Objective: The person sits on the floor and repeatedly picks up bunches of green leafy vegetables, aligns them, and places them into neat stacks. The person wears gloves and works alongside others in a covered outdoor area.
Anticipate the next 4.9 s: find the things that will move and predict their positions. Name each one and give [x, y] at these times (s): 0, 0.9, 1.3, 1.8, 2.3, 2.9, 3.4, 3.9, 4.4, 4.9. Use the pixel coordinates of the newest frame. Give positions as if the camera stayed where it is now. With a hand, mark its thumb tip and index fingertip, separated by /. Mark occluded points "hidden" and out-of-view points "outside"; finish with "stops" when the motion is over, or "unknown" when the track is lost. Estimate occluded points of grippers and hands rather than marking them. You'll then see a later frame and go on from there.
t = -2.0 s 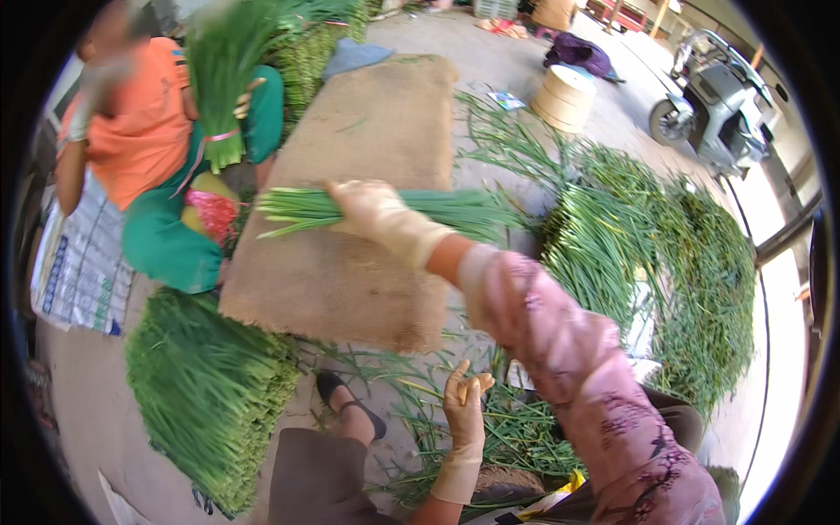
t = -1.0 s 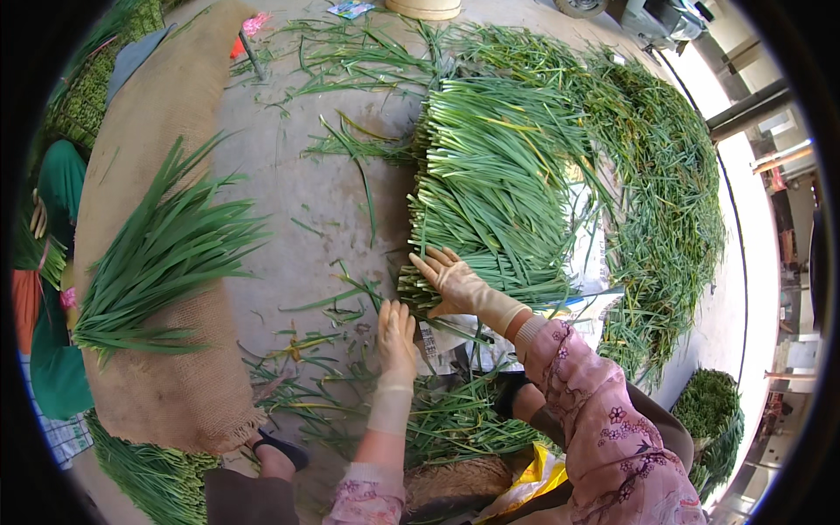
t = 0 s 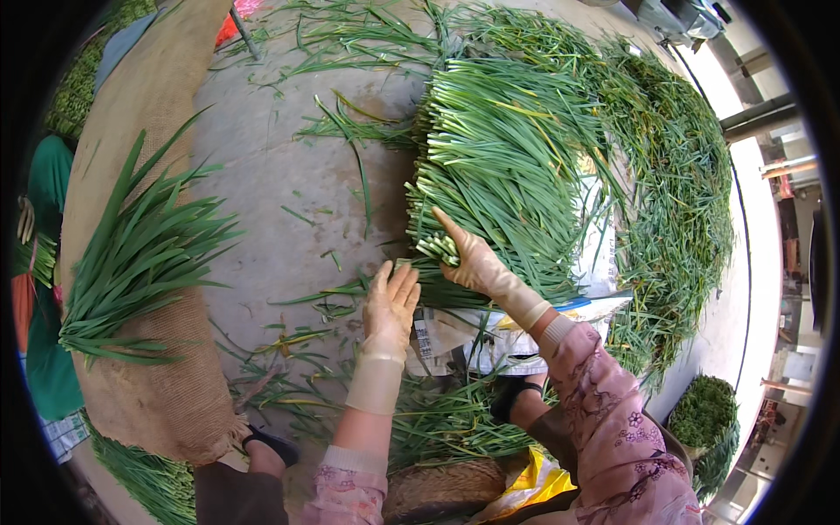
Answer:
bunch of green chives: [479, 262] [583, 291] outside outside hidden hidden hidden outside outside outside
left hand: [381, 272]/[394, 263] [452, 320]/[471, 301] outside outside outside unknown
right hand: [446, 267]/[438, 210] [554, 291]/[539, 216] outside outside unknown

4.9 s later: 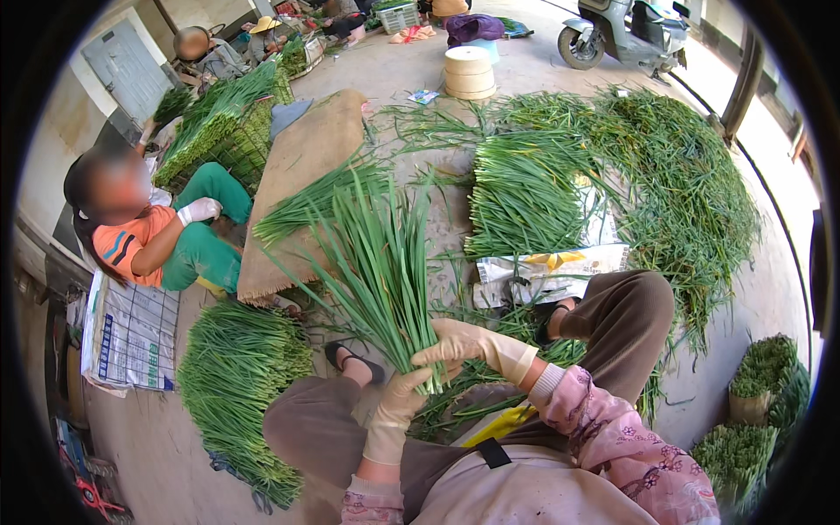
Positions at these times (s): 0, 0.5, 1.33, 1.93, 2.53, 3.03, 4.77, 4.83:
bunch of green chives: [383, 289] [372, 281] [329, 298] [323, 281] [391, 267] [418, 272] [399, 269] [398, 268]
left hand: [427, 371]/[439, 349] [425, 369]/[430, 355] [385, 361]/[388, 346] [390, 369]/[391, 353] [424, 374]/[425, 370] [432, 379]/[431, 366] [427, 360]/[416, 345] [425, 361]/[415, 346]
right hand: [419, 369]/[407, 344] [431, 322]/[433, 310] [640, 94]/[602, 120] [457, 304]/[452, 304] [491, 203]/[472, 200] [453, 155]/[442, 162] [437, 180]/[419, 185] [437, 176]/[419, 181]

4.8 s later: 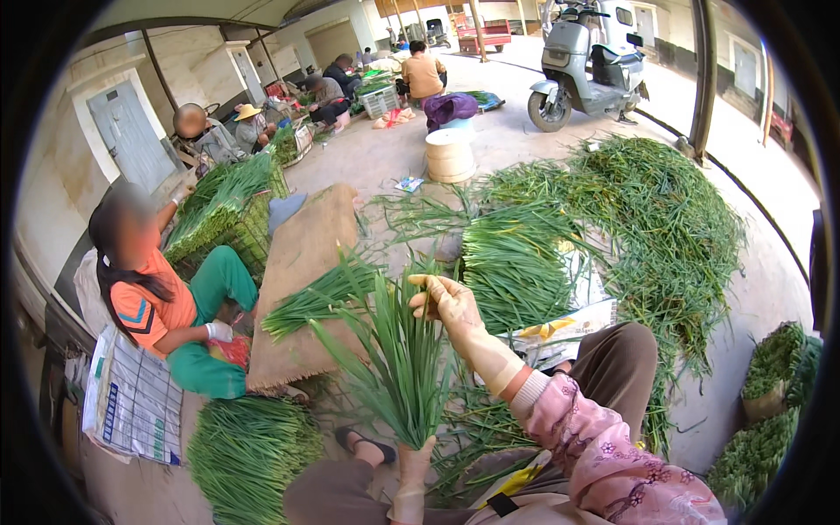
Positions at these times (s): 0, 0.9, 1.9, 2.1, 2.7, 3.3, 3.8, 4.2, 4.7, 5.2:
bunch of green chives: [400, 357] [422, 356] [437, 370] [437, 368] [443, 367] [451, 357] [437, 353] [437, 366] [438, 365] [439, 372]
right hand: [427, 278]/[411, 283] [407, 278]/[408, 284] [397, 315]/[396, 304] [405, 323]/[403, 309] [407, 284]/[409, 292] [398, 271]/[399, 274] [402, 211]/[398, 200] [391, 320]/[408, 312] [389, 301]/[391, 316] [366, 371]/[369, 370]

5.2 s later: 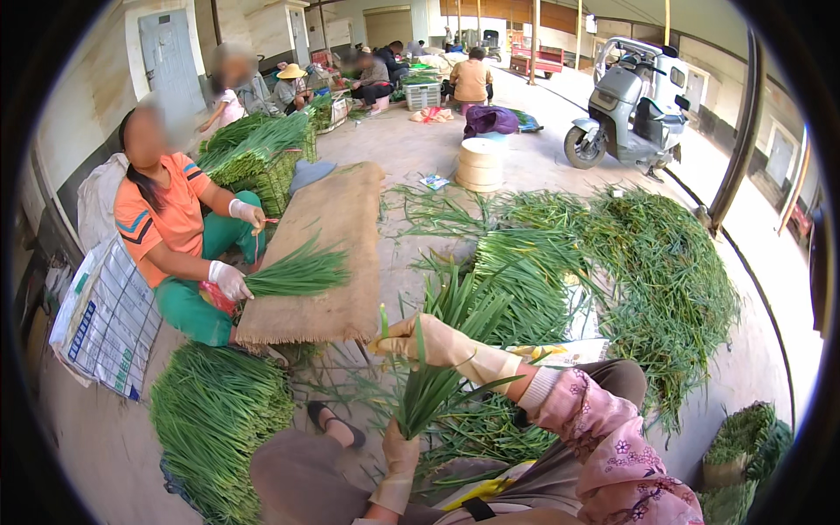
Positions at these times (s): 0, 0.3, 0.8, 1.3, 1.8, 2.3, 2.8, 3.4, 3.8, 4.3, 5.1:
bunch of green chives: [436, 367] [434, 366] [441, 354] [432, 354] [428, 357] [433, 352] [435, 350] [435, 351] [434, 355] [426, 354] [419, 349]
right hand: [379, 348]/[378, 347] [375, 334]/[373, 325] [426, 289]/[423, 284] [430, 241]/[422, 248] [446, 303]/[444, 296] [454, 257]/[462, 270] [452, 276]/[454, 273] [478, 235]/[466, 229] [453, 329]/[454, 318] [470, 299]/[464, 297] [464, 230]/[459, 234]

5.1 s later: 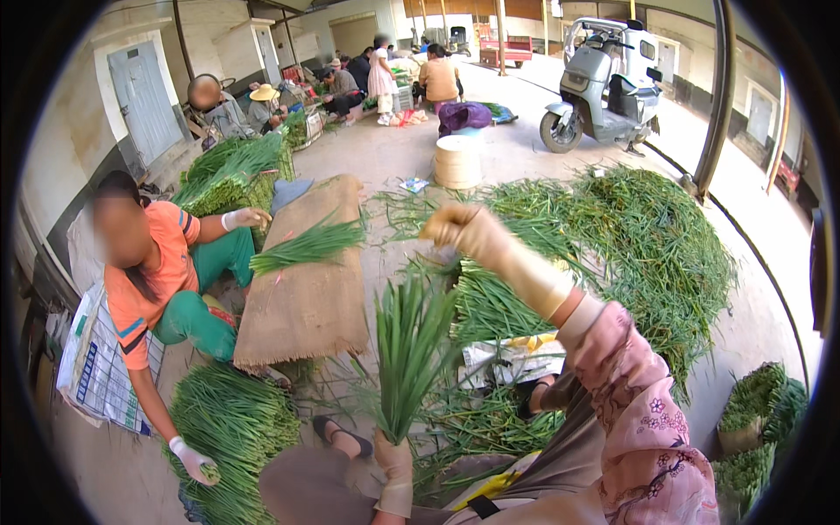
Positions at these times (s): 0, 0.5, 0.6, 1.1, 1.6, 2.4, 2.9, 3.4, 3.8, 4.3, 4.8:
bunch of green chives: [408, 354] [401, 358] [398, 360] [404, 358] [460, 368] [421, 346] [418, 355] [416, 355] [409, 352] [397, 350] [387, 355]
left hand: [400, 431]/[389, 422] [397, 434]/[384, 424] [397, 436]/[383, 425] [401, 436]/[388, 424] [405, 391]/[410, 368] [438, 436]/[445, 422] [436, 436]/[453, 427] [443, 439]/[444, 425] [441, 434]/[439, 425] [435, 428]/[429, 420] [430, 431]/[426, 420]
right hand: [426, 233]/[423, 238] [458, 278]/[429, 260] [455, 258]/[450, 243] [465, 292]/[466, 285] [433, 388]/[411, 401] [426, 417]/[411, 396] [437, 415]/[423, 407] [458, 361]/[447, 359] [525, 288]/[519, 281] [401, 336]/[408, 336] [480, 315]/[457, 317]

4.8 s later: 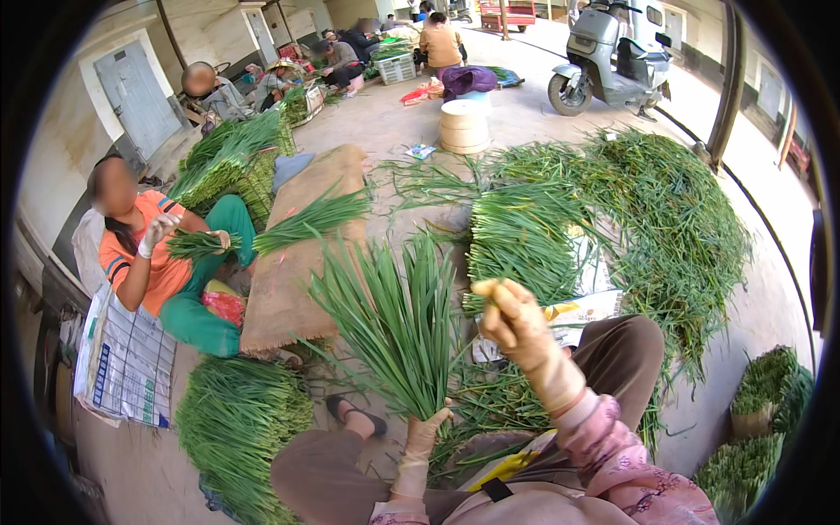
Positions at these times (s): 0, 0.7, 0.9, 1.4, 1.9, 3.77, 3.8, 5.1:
bunch of green chives: [400, 331] [414, 320] [412, 319] [421, 316] [404, 324] [440, 330] [440, 329] [437, 340]
left hand: [447, 410]/[443, 398] [452, 405]/[442, 394] [452, 406]/[443, 392] [447, 401]/[436, 389] [446, 406]/[436, 393] [457, 424]/[452, 407] [457, 423]/[453, 407] [454, 437]/[461, 427]
right hand: [499, 291]/[474, 292] [393, 321]/[411, 305] [407, 305]/[402, 312] [492, 305]/[484, 279] [423, 247]/[403, 255] [460, 263]/[470, 256] [461, 260]/[471, 257] [510, 133]/[508, 139]

